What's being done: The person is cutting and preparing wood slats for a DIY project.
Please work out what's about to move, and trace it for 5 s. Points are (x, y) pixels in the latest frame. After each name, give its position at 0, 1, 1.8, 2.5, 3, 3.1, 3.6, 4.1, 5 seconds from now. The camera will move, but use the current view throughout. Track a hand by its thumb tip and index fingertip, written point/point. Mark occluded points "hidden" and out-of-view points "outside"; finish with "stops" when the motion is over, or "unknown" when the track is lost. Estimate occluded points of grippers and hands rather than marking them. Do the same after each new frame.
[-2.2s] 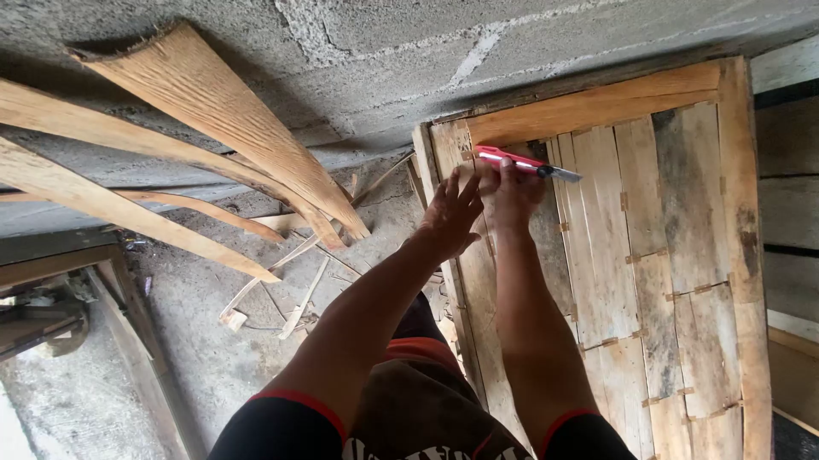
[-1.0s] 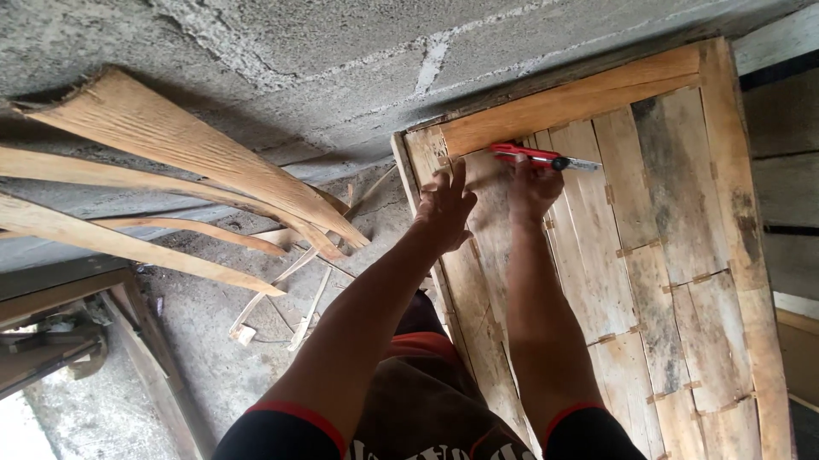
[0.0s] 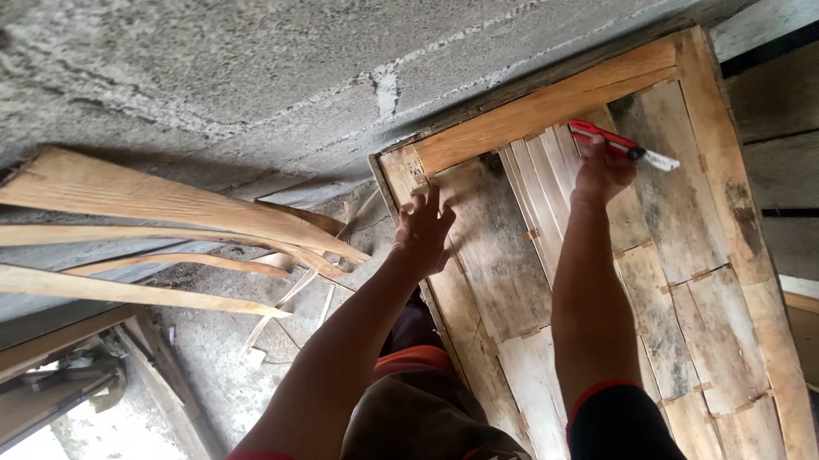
red utility knife: (622, 144) (582, 253) (519, 269) (501, 254) (495, 254) (499, 276) (518, 316) (506, 321) (535, 330)
left hand: (450, 252)/(446, 202) (473, 301)/(480, 263) (457, 351)/(468, 308) (447, 340)/(466, 315) (445, 342)/(462, 314) (443, 340)/(464, 319) (443, 342)/(465, 320) (438, 339)/(457, 322) (426, 344)/(469, 323)
right hand: (597, 136)/(601, 142) (565, 245)/(567, 253) (500, 266)/(506, 276) (484, 262)/(492, 264) (476, 261)/(480, 261) (479, 280)/(483, 275) (501, 330)/(508, 329) (497, 333)/(501, 331) (521, 330)/(525, 328)

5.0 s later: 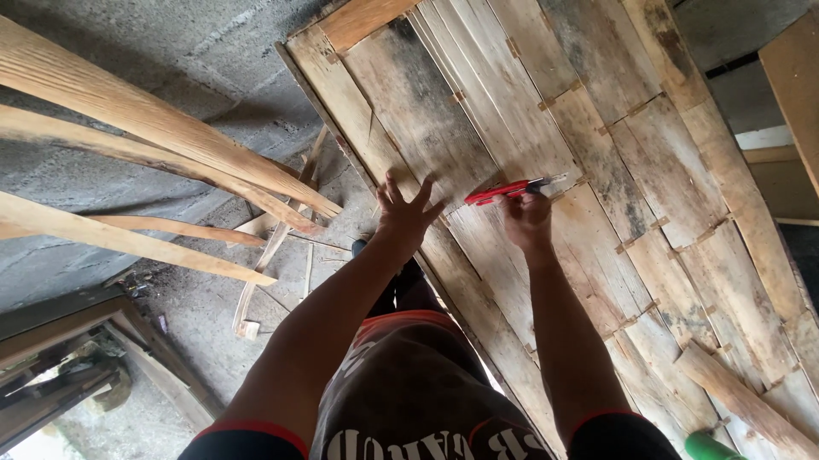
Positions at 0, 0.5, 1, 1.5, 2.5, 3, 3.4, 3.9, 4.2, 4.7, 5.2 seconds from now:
red utility knife: (514, 189) (555, 163) (550, 158) (544, 158) (597, 102) (595, 97) (610, 90) (629, 78) (623, 78) (596, 40) (586, 18)
right hand: (500, 192)/(505, 191) (538, 169)/(545, 170) (532, 169)/(536, 161) (528, 171)/(530, 168) (573, 102)/(579, 102) (567, 99)/(571, 101) (596, 89)/(605, 93) (603, 76)/(614, 76) (603, 76)/(614, 82) (570, 37)/(579, 41) (563, 16)/(575, 20)

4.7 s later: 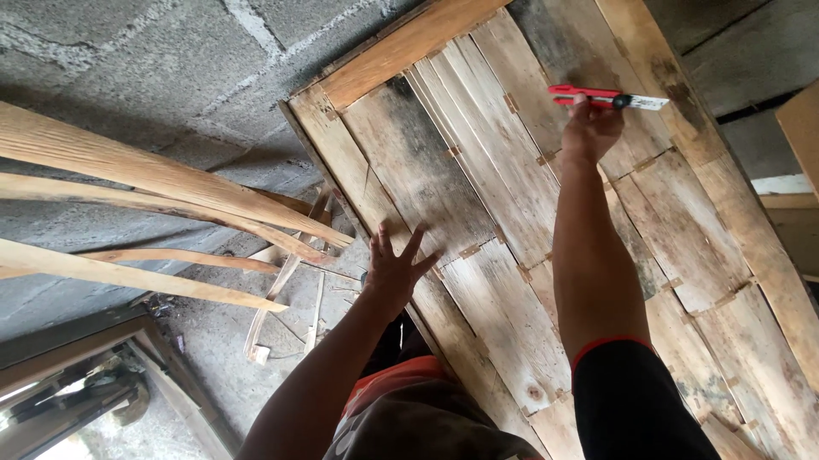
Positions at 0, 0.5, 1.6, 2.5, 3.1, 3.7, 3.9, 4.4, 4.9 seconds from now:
red utility knife: (605, 98) (596, 72) (667, 204) (563, 263) (517, 291) (520, 284) (519, 284) (517, 281) (514, 279)
left hand: (405, 274)/(442, 251) (405, 276)/(440, 253) (398, 273)/(442, 255) (398, 274)/(444, 255) (401, 274)/(437, 256) (395, 279)/(431, 257) (397, 278)/(430, 256) (389, 279)/(429, 256) (388, 279)/(427, 255)
right hand: (578, 93)/(588, 98) (573, 70)/(585, 74) (643, 196)/(650, 204) (547, 264)/(549, 261) (502, 297)/(510, 296) (503, 290)/(507, 289) (502, 290)/(506, 289) (499, 288)/(502, 284) (497, 288)/(500, 284)

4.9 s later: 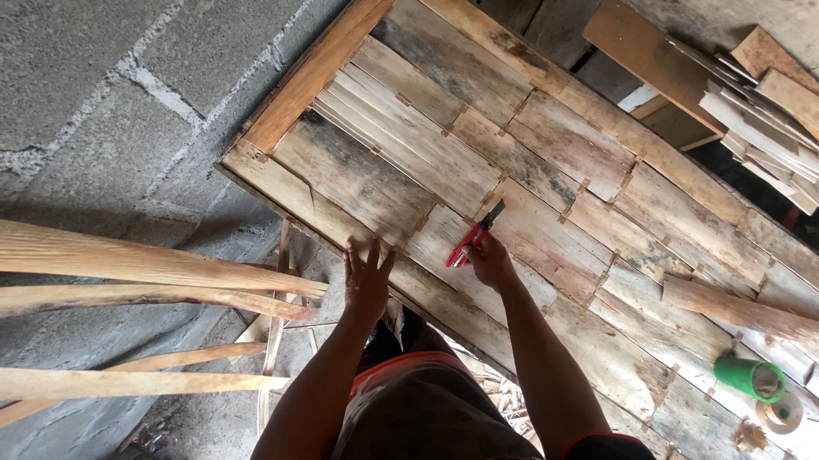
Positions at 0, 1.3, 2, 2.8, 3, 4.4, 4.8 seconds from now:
red utility knife: (475, 234) (505, 236) (502, 190) (544, 186) (538, 180) (528, 183) (528, 183)
left hand: (371, 281)/(394, 245) (417, 292)/(424, 261) (452, 308)/(454, 275) stops
right hand: (465, 248)/(466, 244) (484, 247)/(486, 247) (488, 203)/(495, 199) (523, 192)/(527, 192) (519, 186)/(523, 186) (512, 190)/(519, 188) (511, 189)/(518, 189)

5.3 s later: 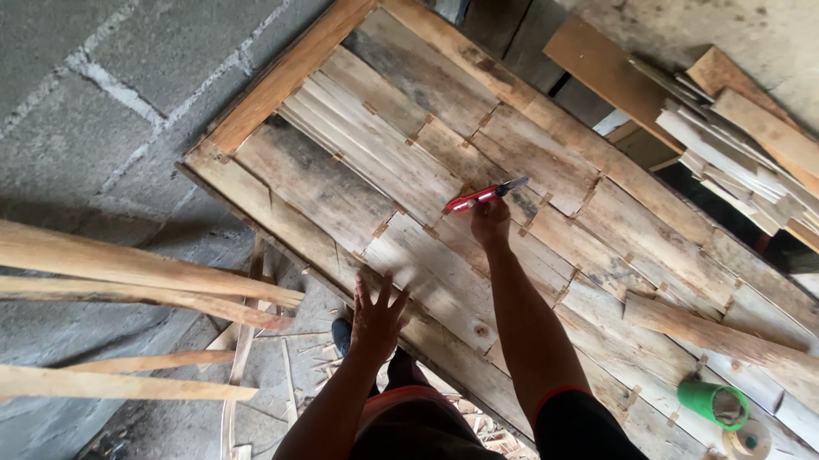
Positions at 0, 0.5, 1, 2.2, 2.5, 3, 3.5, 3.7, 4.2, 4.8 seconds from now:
red utility knife: (486, 194) (487, 194) (484, 194) (482, 193) (483, 192) (481, 193) (481, 193) (481, 193) (479, 192) (508, 175)
right hand: (472, 198)/(479, 200) (472, 197)/(477, 197) (472, 198)/(478, 199) (465, 203)/(467, 203) (465, 202)/(469, 202) (465, 202)/(470, 201) (465, 202)/(469, 201) (464, 202)/(470, 201) (463, 203)/(467, 203) (482, 182)/(489, 179)

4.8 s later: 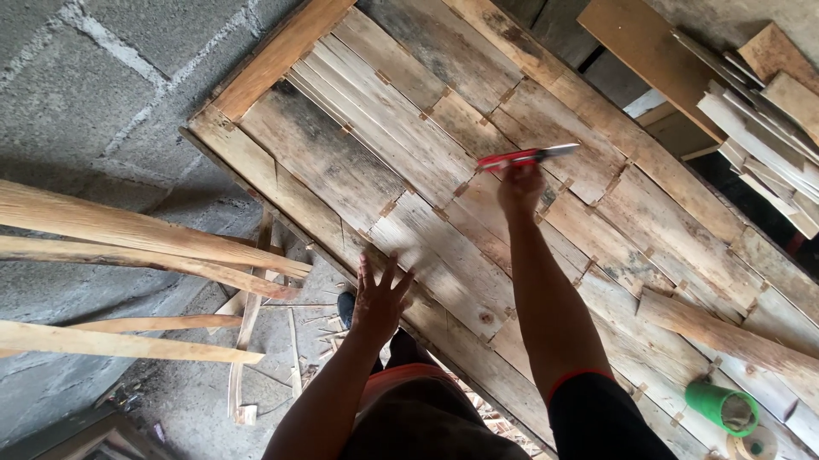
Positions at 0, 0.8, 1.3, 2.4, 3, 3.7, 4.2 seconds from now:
red utility knife: (526, 156) (533, 149) (531, 150) (515, 152) (523, 147) (514, 141) (536, 96)
right hand: (498, 162)/(506, 159) (508, 153)/(511, 158) (505, 156)/(514, 160) (501, 156)/(506, 157) (500, 156)/(507, 156) (499, 150)/(507, 149) (514, 101)/(521, 104)

